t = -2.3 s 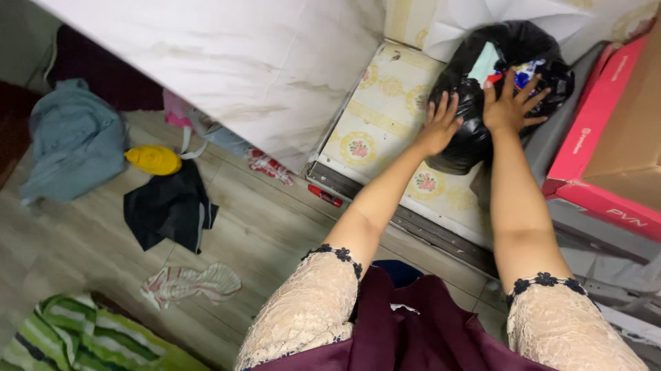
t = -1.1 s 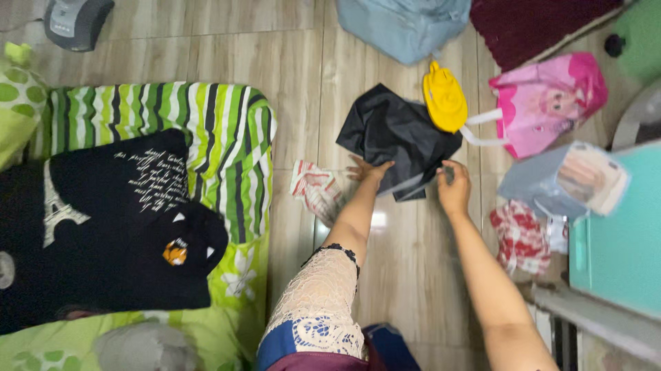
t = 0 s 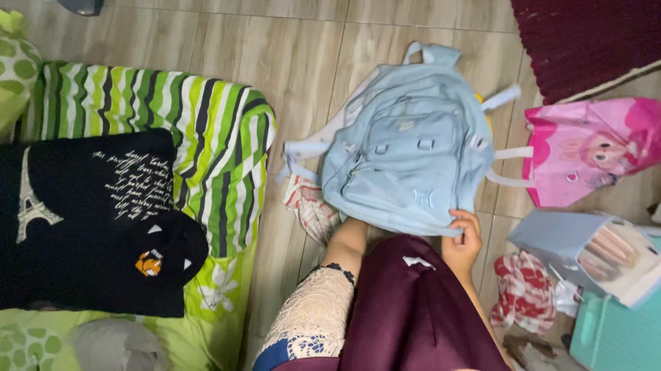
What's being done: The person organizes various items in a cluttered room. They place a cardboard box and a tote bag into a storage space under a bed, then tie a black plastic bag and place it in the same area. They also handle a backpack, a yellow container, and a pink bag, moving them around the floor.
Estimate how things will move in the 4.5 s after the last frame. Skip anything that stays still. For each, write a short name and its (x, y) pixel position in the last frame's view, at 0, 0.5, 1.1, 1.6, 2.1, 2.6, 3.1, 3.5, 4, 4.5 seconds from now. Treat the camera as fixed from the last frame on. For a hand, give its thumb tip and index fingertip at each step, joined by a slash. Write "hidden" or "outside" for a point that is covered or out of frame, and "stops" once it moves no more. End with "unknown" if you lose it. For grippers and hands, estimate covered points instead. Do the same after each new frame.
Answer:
light blue backpack: (411, 149) (422, 251) (413, 336) (450, 330) (430, 317) (426, 307) (426, 293) (416, 293) (426, 298) (417, 315)
yellow plastic container: (484, 111) (484, 111) (484, 111) (484, 111) (484, 111) (469, 194) (463, 174) stops
pink cartoon tote bag: (591, 149) (591, 149) (591, 149) (591, 149) (591, 149) (591, 149) (606, 201) (547, 195) (559, 226) (555, 228)
left hand: (402, 224)/(365, 219) (364, 267)/(363, 268) (363, 284)/(357, 267) (378, 293)/(357, 262) (401, 283)/(383, 255) (385, 286)/(390, 265) (380, 280)/(389, 257) (372, 278)/(381, 255) (384, 286)/(391, 262) (388, 265)/(381, 250)
right hand: (451, 225)/(453, 225) (481, 272)/(513, 256) (485, 356)/(481, 351) (534, 324)/(531, 315) (480, 290)/(472, 281) (463, 226)/(490, 208) (507, 230)/(516, 225) (441, 194)/(486, 167) (495, 237)/(496, 231) (588, 258)/(646, 239)

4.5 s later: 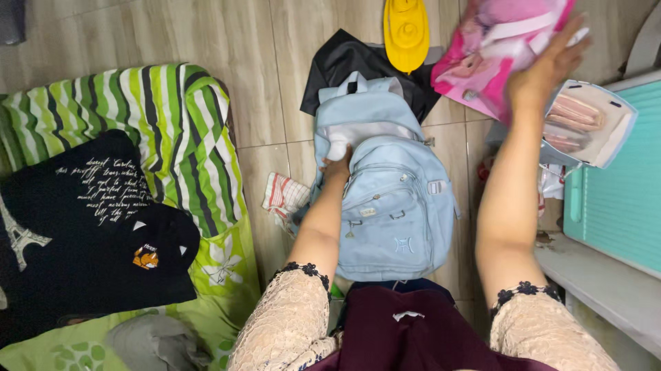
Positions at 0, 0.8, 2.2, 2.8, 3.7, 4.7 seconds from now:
light blue backpack: (384, 191) (363, 159) (436, 78) stops
yellow plastic container: (406, 31) (359, 44) outside outside outside outside
pink cartoon tote bag: (496, 52) outside stops
light blue paper bag with pouches: (576, 126) (576, 126) (576, 126) (576, 126) outside outside
left hand: (352, 153)/(343, 142) (336, 183)/(338, 153) (538, 175)/(559, 141) (518, 169)/(550, 150) (432, 91)/(441, 80) (552, 213)/(561, 169)
right hand: (527, 69)/(578, 23) (366, 78)/(389, 46) (648, 175)/(660, 166) outside (534, 7)/(555, 7) (632, 230)/outside

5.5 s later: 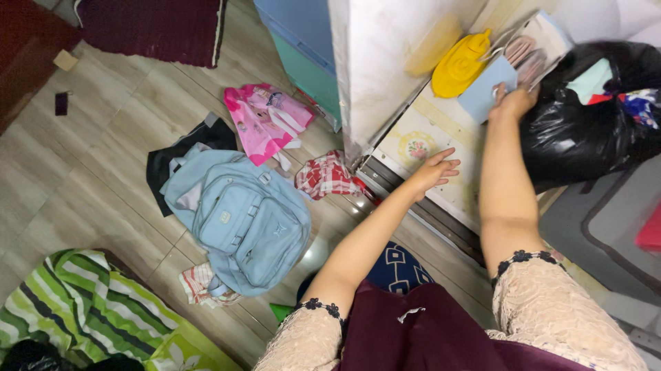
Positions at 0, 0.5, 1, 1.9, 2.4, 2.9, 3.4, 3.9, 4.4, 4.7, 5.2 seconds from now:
pink cartoon tote bag: (266, 121) (266, 121) (273, 148) (207, 246) (193, 309) (309, 298) (456, 367) (524, 364) (547, 343) (546, 330) (512, 309)
light blue paper bag with pouches: (513, 70) hidden hidden hidden hidden (537, 189) stops
red and white checkered cloth bundle: (326, 176) (359, 182) (368, 187) (368, 187) (375, 220) (449, 235) (487, 271) (533, 293) (552, 298) (542, 294) (532, 299)
left hand: (452, 164)/(453, 149) (345, 186)/(351, 180) (291, 244)/(293, 235) (279, 242)/(272, 230) (259, 290)/(252, 290) (289, 230)/(284, 221) (388, 256)/(385, 219) (472, 264)/(465, 204) (418, 220)/(420, 185) (424, 222)/(444, 205) (411, 199)/(426, 181)
right hand: (531, 73)/(537, 62) (374, 208)/(368, 200) (320, 164)/(318, 162) (334, 184)/(333, 183) (378, 220)/(375, 207) (426, 228)/(418, 186) (470, 251)/(471, 227) (506, 271)/(512, 254) (535, 278)/(537, 262) (534, 273)/(534, 256) (528, 279)/(518, 254)

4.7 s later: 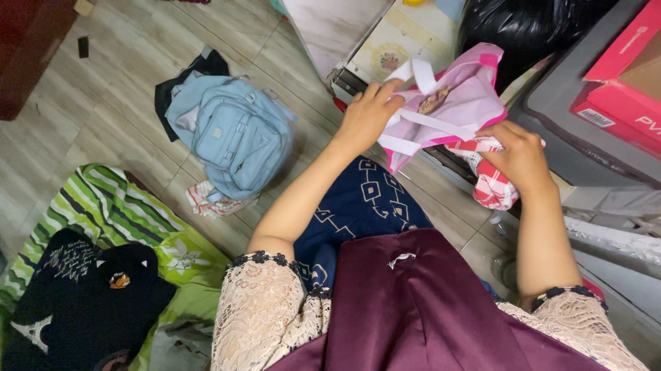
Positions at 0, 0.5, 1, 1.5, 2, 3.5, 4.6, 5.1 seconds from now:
pink cartoon tote bag: (446, 105) (426, 99) (409, 79) (393, 108) (353, 120) (375, 101) (372, 169) (396, 172)
red and white checkered cloth bundle: (492, 175) (485, 184) (459, 145) (382, 103) (358, 110) hidden hidden hidden
left hand: (389, 116)/(406, 96) (377, 93)/(388, 72) (401, 112)/(425, 86) (357, 98)/(385, 75) (330, 104)/(360, 85) (305, 110)/(312, 109) (348, 168)/(344, 169) (410, 153)/(422, 141)
right hand: (482, 151)/(481, 134) (478, 160)/(470, 137) (452, 102)/(442, 83) (434, 113)/(428, 96) (405, 174)/(405, 111) (402, 122)/(422, 78) (392, 175)/(380, 139) (400, 192)/(391, 151)

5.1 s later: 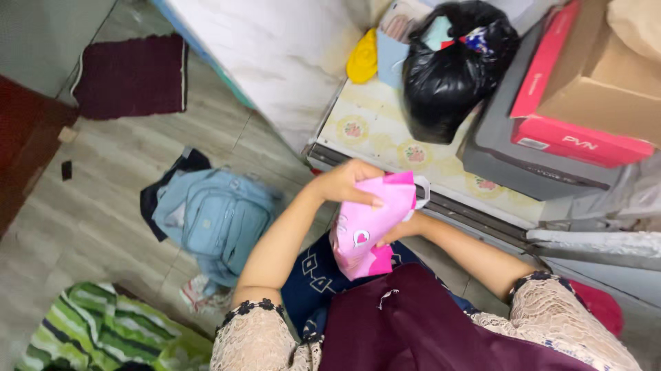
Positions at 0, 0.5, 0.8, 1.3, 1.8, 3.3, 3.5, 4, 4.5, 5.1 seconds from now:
light blue backpack: (215, 222) (215, 222) (215, 222) (215, 222) (215, 222) (320, 221) (303, 212) (317, 201) (345, 206) (328, 225)
pink cartoon tote bag: (372, 225) outside outside outside hidden hidden hidden hidden hidden hidden
left hand: (377, 207)/(385, 195) outside outside outside (368, 116)/(365, 105) (328, 246)/(324, 249) (318, 246)/(301, 239) (293, 213)/(300, 209) (291, 192)/(299, 184) (342, 306)/(335, 308)
right hand: (381, 242)/(365, 206) outside outside unknown

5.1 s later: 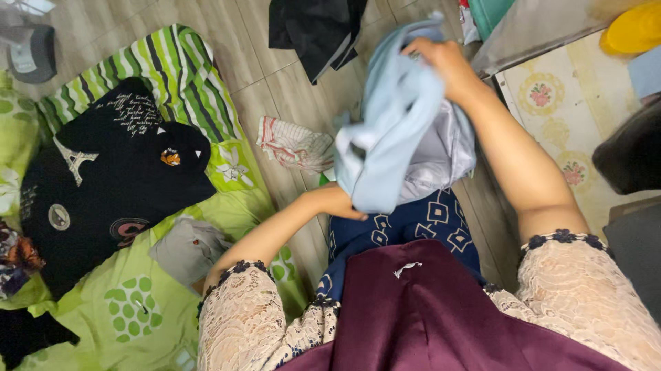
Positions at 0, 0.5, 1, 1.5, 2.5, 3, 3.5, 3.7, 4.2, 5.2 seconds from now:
light blue backpack: (405, 118) (414, 103) (396, 95) (436, 80) outside outside outside outside outside outside
light blue paper bag with pouches: (647, 76) (647, 76) (647, 76) (647, 76) (647, 76) (647, 76) (647, 76) (647, 76) (647, 76) outside
left hand: (359, 192)/(353, 189) (422, 89)/(422, 70) (353, 104)/(349, 98) (380, 82)/(381, 74) outside outside outside (528, 9)/outside (527, 2)/outside outside
right hand: (411, 67)/(409, 52) (444, 83)/(434, 71) (486, 51)/(482, 48) (499, 73)/(494, 59) outside (595, 11)/(586, 5) outside outside outside outside

